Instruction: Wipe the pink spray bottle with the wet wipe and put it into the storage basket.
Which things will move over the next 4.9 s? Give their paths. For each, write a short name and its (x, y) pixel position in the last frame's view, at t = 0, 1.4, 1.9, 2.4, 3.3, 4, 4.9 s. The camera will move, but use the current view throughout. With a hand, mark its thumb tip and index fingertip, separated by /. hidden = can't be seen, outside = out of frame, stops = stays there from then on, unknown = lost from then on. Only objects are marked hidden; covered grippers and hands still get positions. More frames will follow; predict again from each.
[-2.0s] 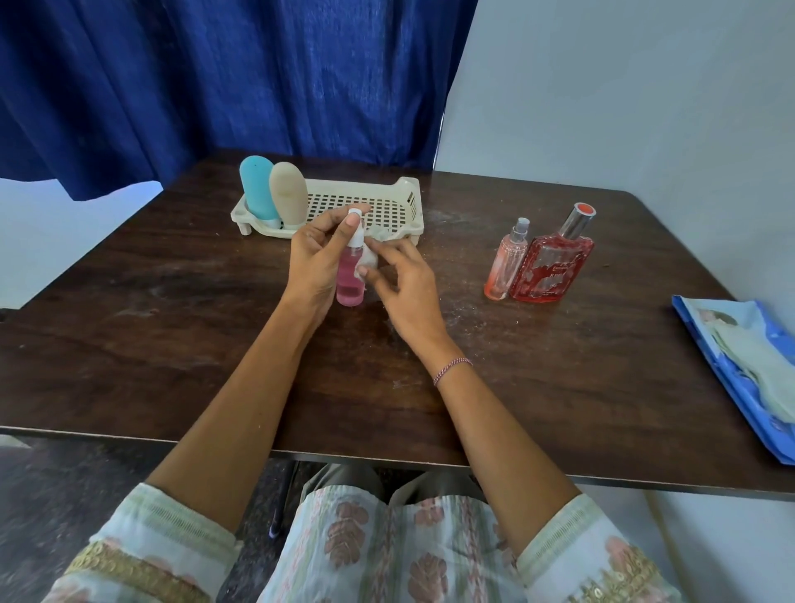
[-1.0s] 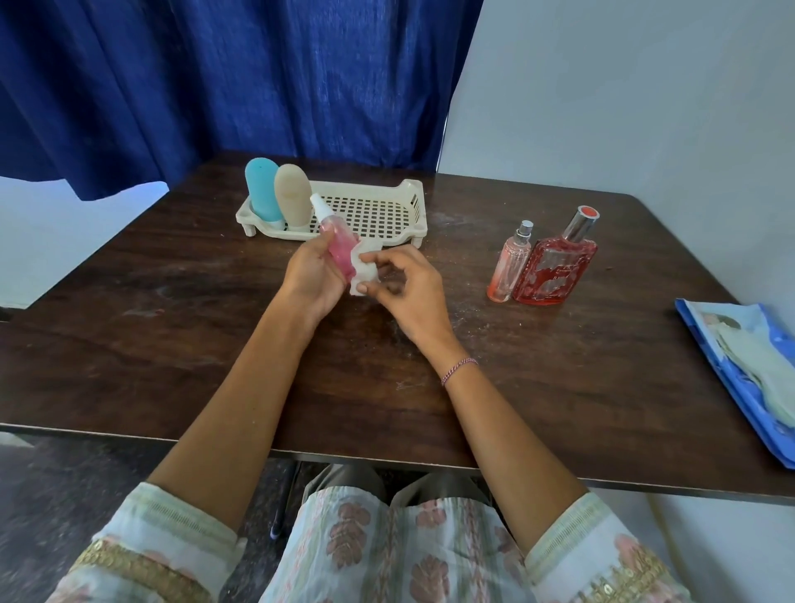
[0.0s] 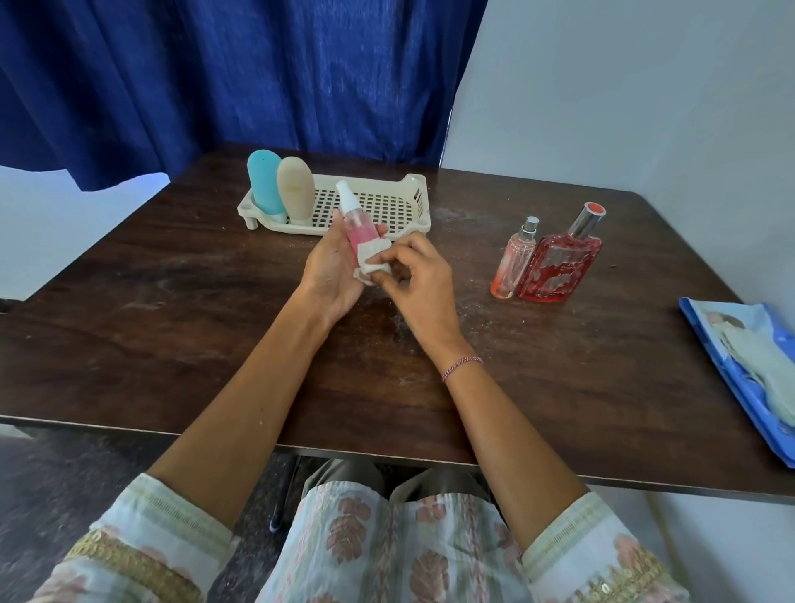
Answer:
pink spray bottle with white nozzle: (359, 229) (388, 250) (388, 249) (388, 249) (388, 249) (388, 249) (358, 175)
crumpled white wet wipe: (371, 257) (424, 246) (418, 255) (391, 291) (390, 303) (376, 302) (376, 302)
left hand: (341, 211)/(373, 214) (401, 250)/(379, 224) (374, 238)/(359, 240) (387, 282)/(382, 280) (374, 291)/(350, 263) (359, 258)/(357, 235) (337, 194)/(336, 175)
right hand: (368, 274)/(374, 258) (423, 240)/(432, 232) (415, 252)/(429, 241) (406, 274)/(402, 269) (401, 284)/(405, 282) (388, 263)/(409, 243) (352, 193)/(365, 175)

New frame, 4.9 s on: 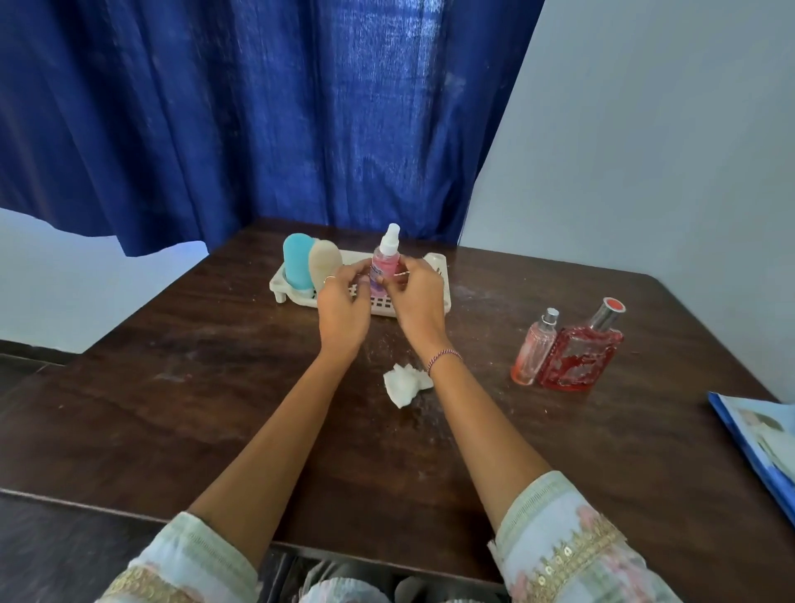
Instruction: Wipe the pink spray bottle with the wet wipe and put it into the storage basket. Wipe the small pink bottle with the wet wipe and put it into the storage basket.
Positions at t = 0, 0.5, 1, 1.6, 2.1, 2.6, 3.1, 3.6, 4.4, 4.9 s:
pink spray bottle with white nozzle: (385, 262) (363, 260) (362, 272) (357, 273) (351, 273) stops
small pink bottle with silver top: (534, 348) (534, 348) (534, 348) (534, 348) (534, 348) (534, 348) (534, 348) (534, 348) (534, 348) (495, 342)
left hand: (364, 277)/(364, 260) (344, 271)/(344, 257) (339, 280)/(341, 267) (334, 279)/(335, 271) (334, 283)/(333, 275) (328, 283)/(331, 275) (369, 288)/(376, 276) (465, 301)/(474, 298) (537, 304)/(547, 286) (500, 303)/(504, 290)
right hand: (379, 277)/(391, 261) (366, 271)/(375, 249) (367, 285)/(376, 259) (362, 290)/(376, 253) (367, 292)/(365, 257) (378, 284)/(377, 257) (405, 268)/(394, 259) (489, 292)/(479, 292) (579, 313)/(567, 294) (516, 312)/(517, 293)

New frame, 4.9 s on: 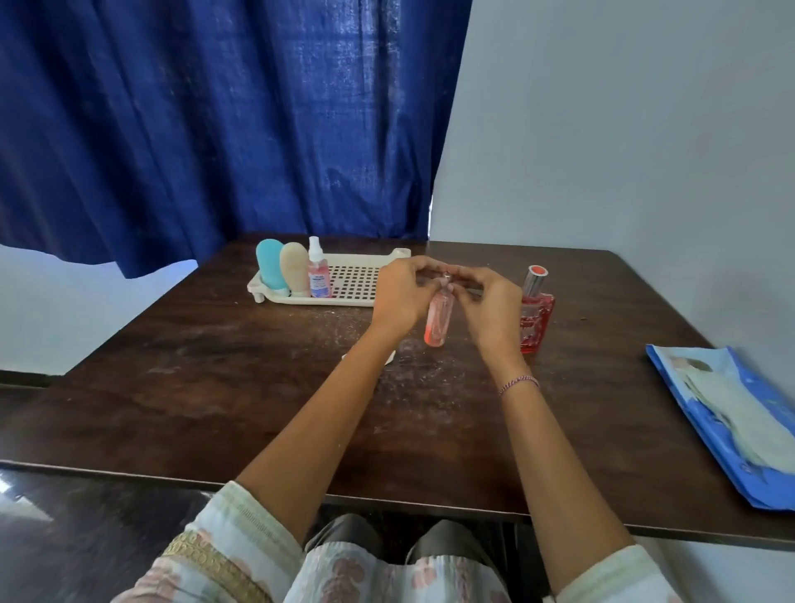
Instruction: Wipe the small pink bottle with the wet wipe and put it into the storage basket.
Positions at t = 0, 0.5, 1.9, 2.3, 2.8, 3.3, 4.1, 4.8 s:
crumpled white wet wipe: (389, 357) (389, 357) (359, 363) (365, 341) (369, 277) (364, 285) (375, 274) (377, 294)
small pink bottle with silver top: (439, 313) (374, 313) (371, 307) (371, 307) (374, 311) stops
left hand: (440, 279)/(443, 268) (371, 282)/(373, 269) (351, 350)/(351, 339) (355, 332)/(359, 322) (384, 307)/(360, 286) (377, 308)/(364, 293) stops
right hand: (454, 285)/(454, 269) (386, 289)/(382, 271) (363, 354)/(374, 348) (360, 332)/(364, 326) (375, 270)/(375, 258) (366, 293)/(368, 263) (373, 262)/(379, 289) (374, 288)/(386, 278)

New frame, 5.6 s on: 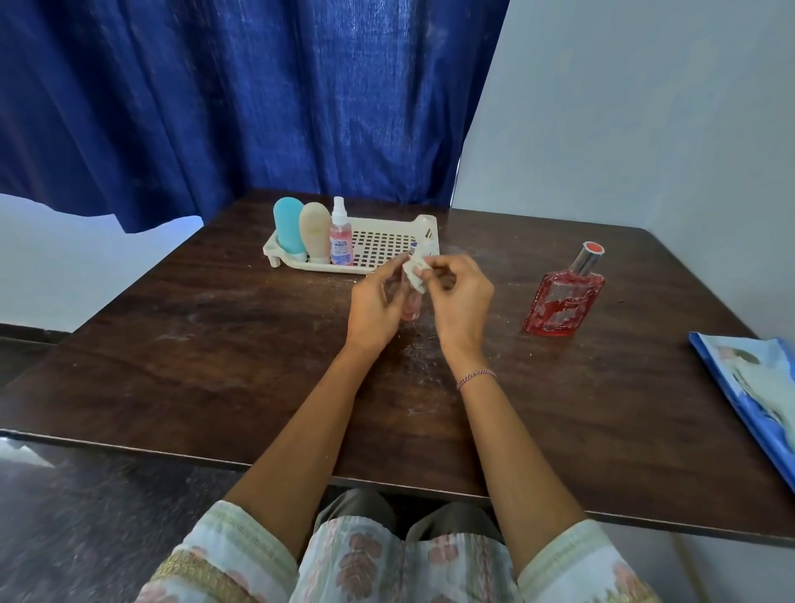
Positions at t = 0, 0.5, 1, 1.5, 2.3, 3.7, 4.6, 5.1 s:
crumpled white wet wipe: (417, 270) (422, 276) (415, 274) (421, 281) (412, 270) (414, 296) (412, 292) (405, 309)
right hand: (423, 269)/(428, 254) (429, 282)/(428, 262) (419, 285)/(418, 259) (421, 288)/(424, 271) (407, 283)/(420, 259) (409, 304)/(413, 298) (410, 300)/(415, 289) (406, 314)/(409, 304)

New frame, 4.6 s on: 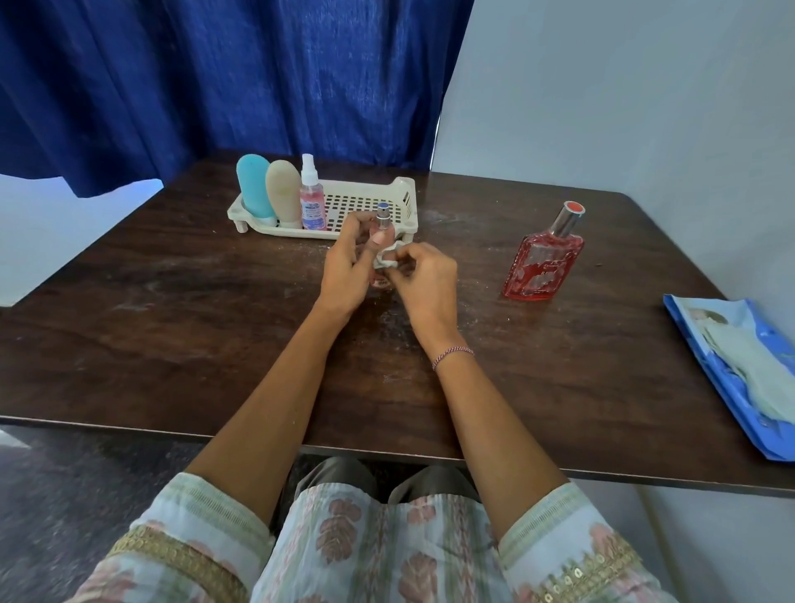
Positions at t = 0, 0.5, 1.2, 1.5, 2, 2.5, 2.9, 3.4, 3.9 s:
crumpled white wet wipe: (388, 256) (381, 274) (389, 235) (382, 246) (375, 274) (384, 248) (383, 250) (381, 242) (372, 246)
small pink bottle with silver top: (383, 244) (379, 244) (375, 252) (375, 250) (375, 243) (376, 249) (377, 247) (374, 252) (368, 256)
left hand: (381, 232)/(381, 217) (378, 235)/(380, 217) (374, 231)/(374, 218) (373, 229)/(372, 217) (371, 228)/(372, 216) (368, 230)/(373, 219) (379, 230)/(376, 216) (368, 231)/(374, 223) (364, 232)/(381, 223)
right hand: (386, 265)/(391, 253) (383, 280)/(385, 270) (395, 247)/(396, 230) (385, 258)/(386, 246) (380, 279)/(381, 269) (386, 258)/(389, 245) (385, 259)/(387, 249) (384, 254)/(383, 240) (380, 256)/(377, 240)

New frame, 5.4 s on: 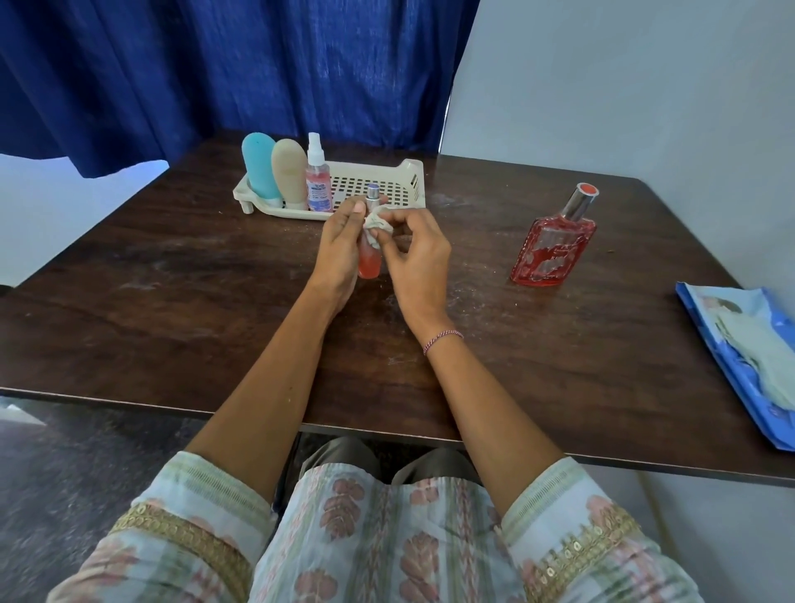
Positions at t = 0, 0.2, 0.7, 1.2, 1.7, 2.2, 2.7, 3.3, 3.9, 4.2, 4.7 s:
crumpled white wet wipe: (376, 225) (373, 242) (373, 235) (366, 256) (367, 245) (370, 227) (380, 225) (352, 252) (355, 246) (357, 242) (385, 223)
small pink bottle with silver top: (370, 239) (370, 231) (368, 231) (352, 228) (355, 230) (365, 244) (365, 242) (327, 225) (336, 229) (344, 216) (381, 223)
left hand: (364, 205)/(383, 198) (372, 205)/(383, 200) (370, 204)/(383, 202) (340, 198)/(359, 191) (338, 201)/(363, 195) (355, 207)/(377, 205) (358, 203)/(381, 198) (308, 196)/(325, 193) (328, 203)/(351, 203) (338, 199)/(361, 198) (374, 211)/(391, 209)
right hand: (380, 230)/(387, 216) (376, 245)/(381, 235) (375, 240)/(378, 230) (364, 259)/(372, 245) (368, 249)/(372, 233) (373, 238)/(375, 215) (379, 230)/(383, 212) (348, 265)/(354, 243) (352, 259)/(356, 235) (352, 249)/(360, 237) (386, 225)/(391, 211)

